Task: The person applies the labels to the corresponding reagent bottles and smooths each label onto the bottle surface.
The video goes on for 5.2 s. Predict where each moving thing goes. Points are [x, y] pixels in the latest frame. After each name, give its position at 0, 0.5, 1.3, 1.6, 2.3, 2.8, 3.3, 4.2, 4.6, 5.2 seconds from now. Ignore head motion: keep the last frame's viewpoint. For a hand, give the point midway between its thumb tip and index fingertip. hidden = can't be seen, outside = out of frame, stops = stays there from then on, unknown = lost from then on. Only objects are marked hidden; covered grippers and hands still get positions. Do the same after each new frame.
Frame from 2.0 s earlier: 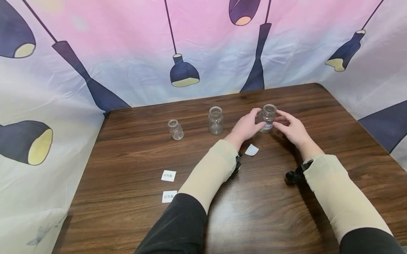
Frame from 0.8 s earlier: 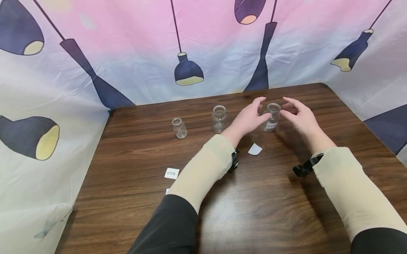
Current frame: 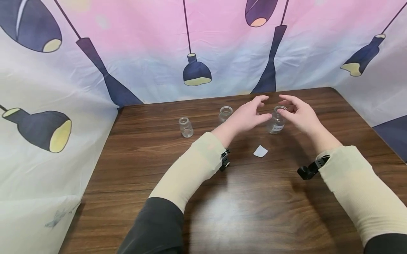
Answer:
left hand: [266, 105] [252, 106] [229, 113] [221, 115] [209, 124] [204, 131] [195, 134] [187, 143] [183, 149] [176, 159]
right hand: [274, 102] [260, 106] [244, 114] [239, 115] [230, 121] [222, 128] [215, 134] [202, 142] [198, 146] [196, 150]

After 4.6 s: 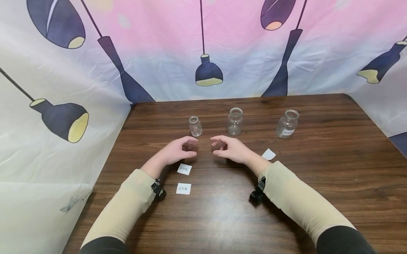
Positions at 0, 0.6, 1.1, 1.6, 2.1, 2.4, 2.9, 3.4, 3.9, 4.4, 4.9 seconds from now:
white printed sticker label: [184, 169] [184, 169] [184, 169] [184, 169] [185, 168] [187, 162] [190, 153] [197, 150] [199, 147] [200, 144] [201, 142]
left hand: [192, 147] [184, 157] [178, 164] [178, 168] [177, 168] [178, 162] [182, 154] [189, 151] [192, 148] [193, 146] [194, 144]

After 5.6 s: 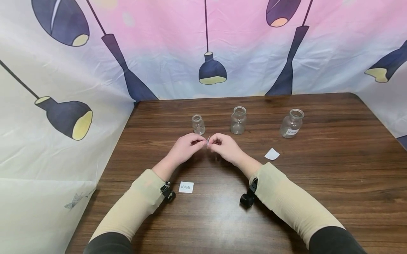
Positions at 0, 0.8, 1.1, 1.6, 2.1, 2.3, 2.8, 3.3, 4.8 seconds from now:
white printed sticker label: [207, 142] [209, 142] [209, 142] [208, 143] [205, 143] [205, 142] [204, 143] [200, 142] [193, 137]
blank white backing paper: hidden hidden hidden [211, 142] [214, 143] [214, 142] [221, 140] [232, 142] [246, 154]
left hand: [201, 143] [204, 145] [203, 145] [198, 145] [194, 145] [194, 145] [191, 145] [187, 144] [180, 140]
right hand: [204, 146] [204, 147] [205, 147] [209, 147] [214, 144] [217, 144] [224, 144] [236, 145] [242, 143]

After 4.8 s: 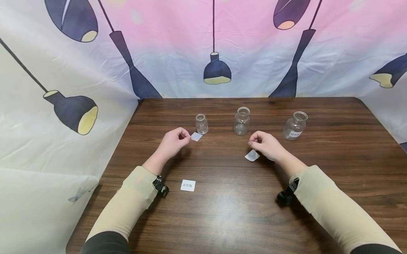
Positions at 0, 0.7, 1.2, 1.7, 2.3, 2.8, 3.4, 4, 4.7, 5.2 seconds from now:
white printed sticker label: [196, 136] [198, 134] [201, 135] [203, 136] [205, 137] [202, 137] [202, 139] [201, 137] [201, 135] [200, 133]
left hand: [183, 138] [185, 136] [188, 137] [194, 138] [194, 139] [192, 136] [192, 138] [190, 137] [191, 135] [190, 133]
right hand: [245, 143] [217, 140] [205, 138] [201, 137] [200, 136] [199, 137] [198, 138] [200, 137] [201, 134] [200, 131]

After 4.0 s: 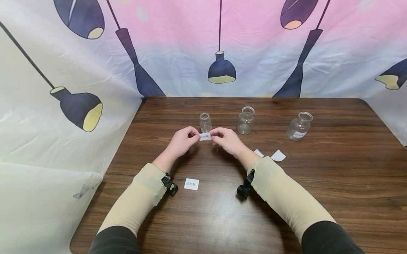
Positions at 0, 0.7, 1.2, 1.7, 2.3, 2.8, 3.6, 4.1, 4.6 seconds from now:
left hand: [194, 136] [195, 134] [194, 132] [194, 130] [194, 128] [194, 127] [196, 121] [199, 121] [197, 124]
right hand: [204, 136] [205, 133] [204, 130] [205, 131] [206, 129] [206, 128] [205, 120] [201, 122] [202, 125]

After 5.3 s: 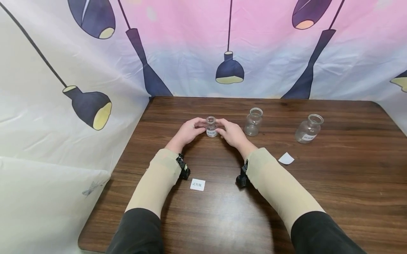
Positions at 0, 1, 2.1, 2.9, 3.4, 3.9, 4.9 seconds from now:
left hand: [202, 124] [202, 126] [203, 126] [198, 126] [196, 136] [193, 144] [188, 155]
right hand: [210, 125] [209, 127] [212, 125] [212, 129] [210, 135] [208, 142] [193, 172]

